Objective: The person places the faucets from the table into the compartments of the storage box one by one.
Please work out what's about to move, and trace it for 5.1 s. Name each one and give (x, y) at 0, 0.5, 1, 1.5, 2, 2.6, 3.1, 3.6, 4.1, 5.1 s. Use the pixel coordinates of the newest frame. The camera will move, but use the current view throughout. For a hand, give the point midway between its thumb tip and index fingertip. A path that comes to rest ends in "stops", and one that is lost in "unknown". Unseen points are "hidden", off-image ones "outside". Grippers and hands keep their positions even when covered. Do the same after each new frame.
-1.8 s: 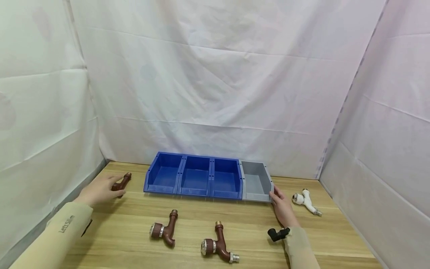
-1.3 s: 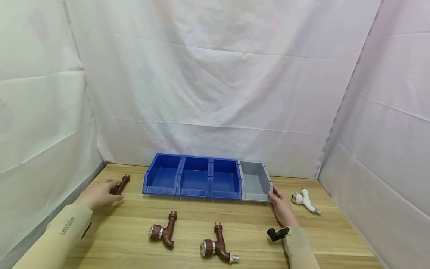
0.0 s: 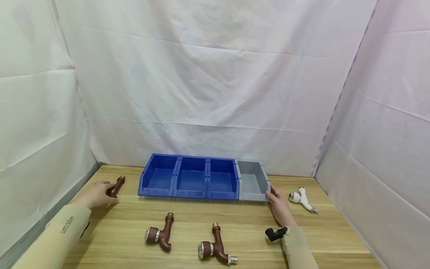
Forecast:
brown faucet with silver-ringed knob: (115, 189) (116, 189) (116, 189) (116, 189) (116, 189) (116, 189) (114, 188) (116, 187) (114, 185) (113, 178)

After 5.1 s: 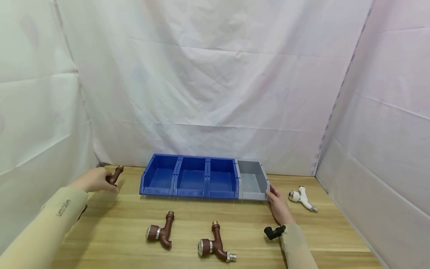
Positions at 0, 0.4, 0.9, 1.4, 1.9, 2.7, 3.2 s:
brown faucet with silver-ringed knob: (114, 177) (114, 176) (116, 173) (120, 171) (124, 169) (131, 167) (135, 165)
left hand: (112, 191) (112, 189) (114, 186) (119, 184) (123, 182) (129, 179) (133, 177)

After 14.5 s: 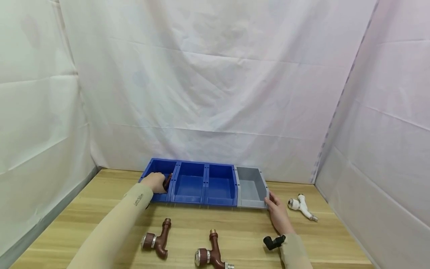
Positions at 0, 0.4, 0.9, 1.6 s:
left hand: (163, 193) (163, 192) (163, 192) (164, 183)

